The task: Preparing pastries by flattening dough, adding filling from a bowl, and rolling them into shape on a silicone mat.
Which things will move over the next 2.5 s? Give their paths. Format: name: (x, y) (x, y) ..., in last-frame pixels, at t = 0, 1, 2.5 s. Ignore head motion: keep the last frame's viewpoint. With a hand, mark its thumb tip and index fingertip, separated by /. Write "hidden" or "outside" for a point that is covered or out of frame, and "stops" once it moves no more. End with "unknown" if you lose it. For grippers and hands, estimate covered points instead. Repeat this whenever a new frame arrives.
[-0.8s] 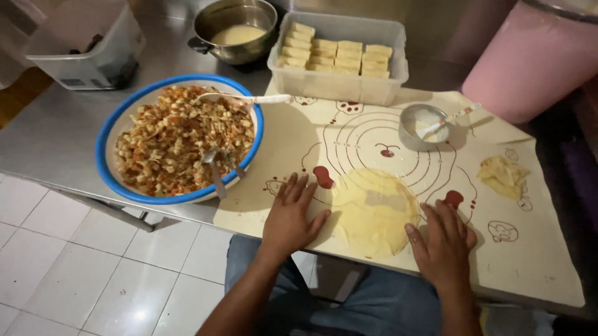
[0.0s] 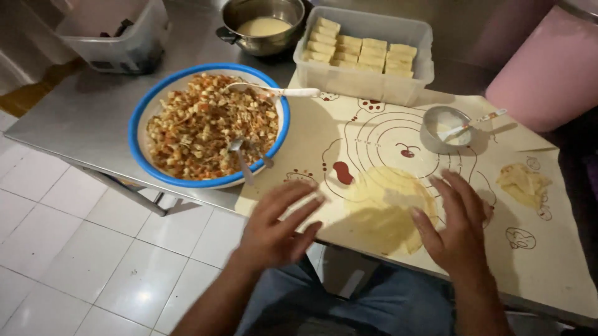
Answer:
metal spoon: (242, 159) (149, 102) (157, 96)
small metal utensil: (263, 157) (254, 144) (206, 106)
left hand: (316, 218)/(319, 196) (145, 105)/(138, 97) (138, 107)/(138, 99)
right hand: (415, 212)/(430, 181) (258, 150)/(246, 149) (230, 115)/(229, 121)

